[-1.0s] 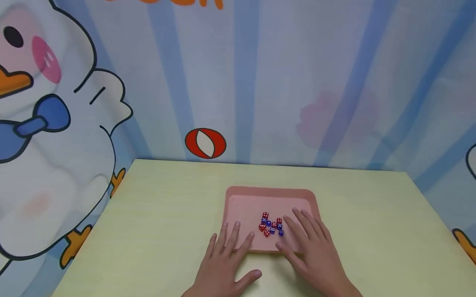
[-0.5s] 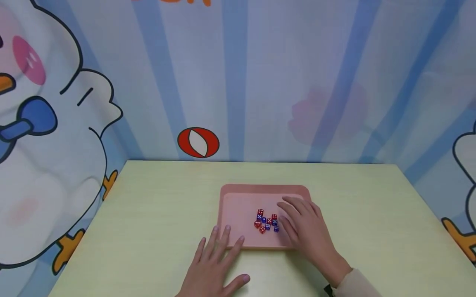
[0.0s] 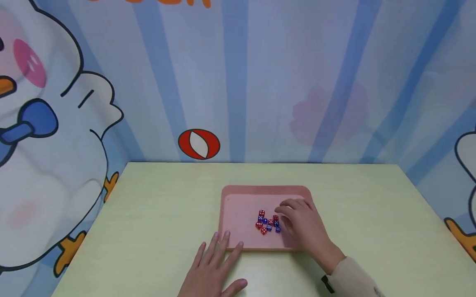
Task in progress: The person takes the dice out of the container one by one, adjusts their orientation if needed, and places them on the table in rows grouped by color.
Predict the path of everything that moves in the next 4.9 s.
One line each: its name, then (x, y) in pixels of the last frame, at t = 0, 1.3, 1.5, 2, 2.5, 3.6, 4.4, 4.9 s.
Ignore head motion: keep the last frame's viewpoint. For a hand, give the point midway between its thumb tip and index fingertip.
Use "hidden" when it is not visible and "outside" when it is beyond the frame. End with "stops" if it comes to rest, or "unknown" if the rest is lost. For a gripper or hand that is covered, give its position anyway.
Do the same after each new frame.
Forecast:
red die: (276, 218) (278, 218) (278, 217) (279, 214) (277, 216) (271, 234) (259, 253) (252, 266)
right hand: (275, 210) (274, 215) (274, 214) (274, 212) (274, 213) (267, 229) (257, 246) (249, 257)

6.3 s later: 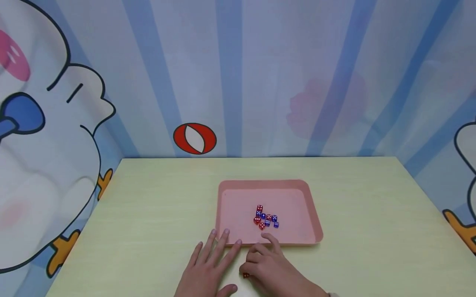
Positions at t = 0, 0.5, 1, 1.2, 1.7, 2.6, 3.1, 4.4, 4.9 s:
right hand: (244, 267) (241, 267) (243, 251) (247, 245) (251, 243) (262, 224) (267, 215) stops

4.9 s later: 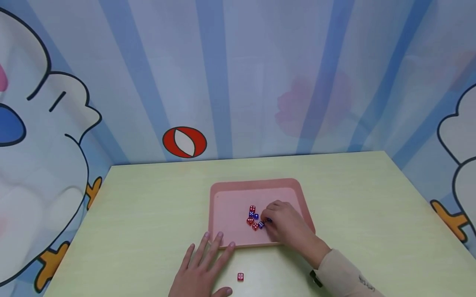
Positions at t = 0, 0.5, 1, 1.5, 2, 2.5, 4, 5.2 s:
red die: (265, 220) (265, 220) (266, 219) (267, 224) (268, 232) (269, 240) (259, 275) (259, 276)
right hand: (261, 216) (261, 216) (262, 215) (264, 220) (262, 228) (264, 235) (255, 266) (257, 228)

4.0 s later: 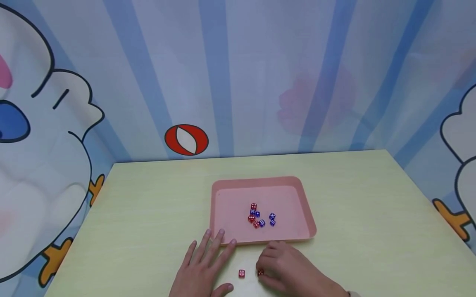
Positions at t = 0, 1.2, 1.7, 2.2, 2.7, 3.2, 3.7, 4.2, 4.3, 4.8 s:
red die: (256, 224) (256, 224) (256, 224) (256, 224) (256, 225) (256, 225) (256, 223) (258, 225) (259, 226) (268, 237)
right hand: (256, 263) (259, 225) (257, 218) (253, 220) (253, 222) (252, 221) (251, 218) (253, 220) (255, 222) (264, 231)

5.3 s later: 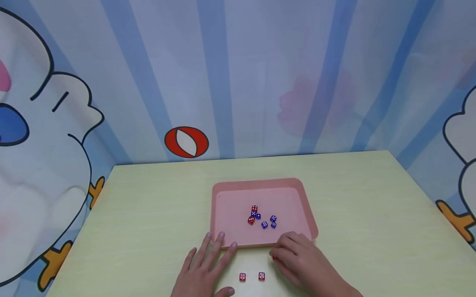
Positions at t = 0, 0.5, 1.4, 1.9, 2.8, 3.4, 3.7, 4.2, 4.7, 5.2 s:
red die: (274, 258) (279, 272) stops
right hand: (268, 252) (272, 264) (269, 261) (262, 249) (251, 223) (249, 218) (249, 216) (251, 217) (251, 216) (256, 218)

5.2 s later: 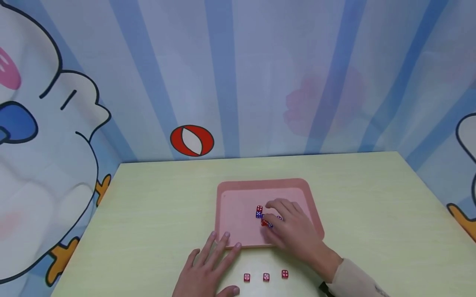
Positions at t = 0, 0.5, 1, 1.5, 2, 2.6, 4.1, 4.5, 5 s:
red die: (265, 223) (282, 238) (295, 255) (301, 268) stops
red die: (260, 209) (260, 209) (260, 209) (260, 209) (260, 209) (260, 209) (260, 209) (264, 210) (271, 217)
right hand: (261, 219) (277, 232) (288, 248) (294, 261) (295, 263) (286, 239) (263, 211) (265, 209) (267, 212)

